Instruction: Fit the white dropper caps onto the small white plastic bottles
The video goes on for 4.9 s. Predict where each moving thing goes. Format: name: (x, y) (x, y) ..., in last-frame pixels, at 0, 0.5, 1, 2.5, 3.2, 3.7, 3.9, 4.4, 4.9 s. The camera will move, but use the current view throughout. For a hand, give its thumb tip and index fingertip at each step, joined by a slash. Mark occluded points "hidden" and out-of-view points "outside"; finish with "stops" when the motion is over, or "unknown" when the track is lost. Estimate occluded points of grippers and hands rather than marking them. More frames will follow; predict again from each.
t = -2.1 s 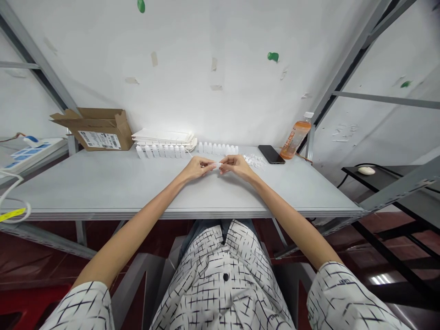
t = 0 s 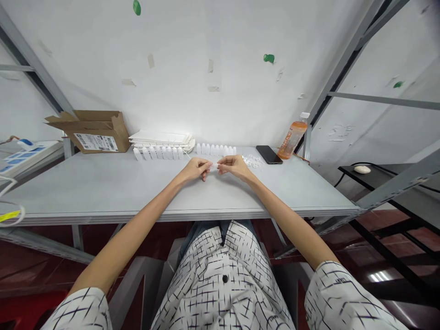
small white plastic bottle: (212, 167) (213, 165) (209, 158) (215, 167) stops
left hand: (217, 164)/(209, 173) (215, 168)/(214, 167) (210, 161)/(207, 159) (217, 173)/(218, 165) (216, 174)/(215, 166) (216, 175)/(215, 165) (216, 175)/(215, 165) (218, 172)/(215, 170) (219, 171)/(216, 173)

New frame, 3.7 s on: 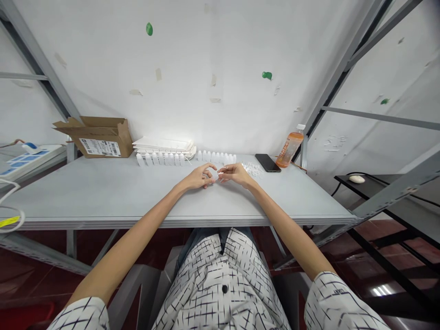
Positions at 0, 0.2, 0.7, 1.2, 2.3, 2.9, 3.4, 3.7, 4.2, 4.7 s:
left hand: (217, 182)/(216, 172) (217, 182)/(215, 172) (219, 179)/(215, 177) (219, 177)/(216, 180) (218, 177)/(216, 176) (218, 177)/(216, 176) stops

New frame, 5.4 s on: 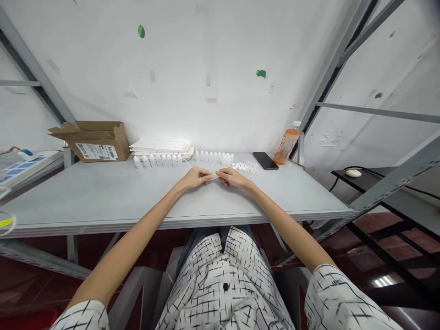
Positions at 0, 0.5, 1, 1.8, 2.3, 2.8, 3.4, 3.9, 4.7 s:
white dropper cap: (217, 176) (216, 175) (216, 175) (217, 174) (217, 174) (214, 165) (215, 167) (219, 170) (217, 174)
left hand: (215, 178)/(213, 181) (215, 175)/(211, 182) (214, 177)/(214, 178) (214, 175)/(212, 178) (214, 177)/(213, 177) (214, 170)/(213, 171) (216, 171)/(214, 173) stops
right hand: (213, 172)/(222, 180) (214, 172)/(221, 178) (213, 171)/(225, 178) (214, 170)/(220, 176) (214, 169)/(224, 177) (226, 161)/(227, 160) (222, 167)/(221, 164) stops

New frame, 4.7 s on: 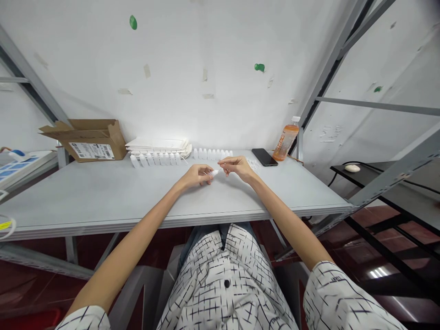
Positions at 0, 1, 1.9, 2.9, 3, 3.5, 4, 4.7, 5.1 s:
small white plastic bottle: (212, 173) (204, 167) (207, 172) stops
white dropper cap: (217, 171) (208, 164) (213, 171) stops
left hand: (217, 178)/(214, 174) (214, 165)/(210, 168) (213, 171)/(214, 175) (214, 172)/(215, 177) (214, 172)/(215, 177) (214, 170)/(213, 177) (216, 173)/(216, 176) stops
right hand: (221, 167)/(219, 164) (219, 167)/(221, 162) (217, 169)/(218, 167) (215, 172)/(217, 171) stops

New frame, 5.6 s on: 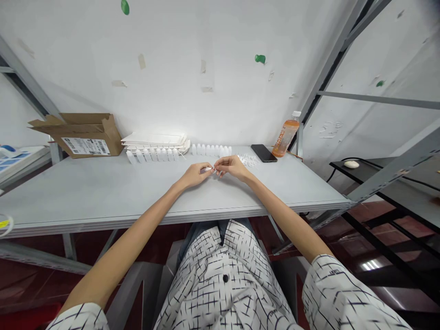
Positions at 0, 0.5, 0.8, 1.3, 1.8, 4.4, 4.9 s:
small white plastic bottle: (208, 169) (208, 169) (208, 169) (208, 170) (208, 170) (121, 158) (123, 158)
white dropper cap: (213, 168) (212, 168) (212, 168) (213, 169) (213, 169) (122, 154) (122, 153)
left hand: (214, 169)/(215, 173) (211, 168)/(212, 175) (212, 168)/(213, 175) (212, 168)/(213, 175) (212, 168)/(213, 175) (127, 157)/(124, 152) unknown

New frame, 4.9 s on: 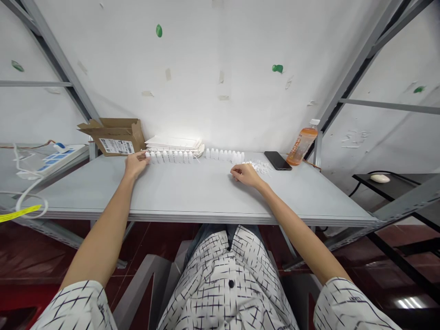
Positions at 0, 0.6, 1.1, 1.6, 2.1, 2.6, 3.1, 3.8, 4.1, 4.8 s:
small white plastic bottle: (243, 157) (243, 157) (243, 157) (237, 156) (229, 155) (217, 161) (212, 163) stops
right hand: (234, 172)/(232, 177) (234, 172)/(232, 177) (237, 156)/(236, 152) (235, 156)/(235, 152) (228, 155)/(230, 156) (240, 150)/(238, 152) (264, 158)/(261, 157) (260, 162)/(260, 161) (259, 163)/(257, 162) unknown

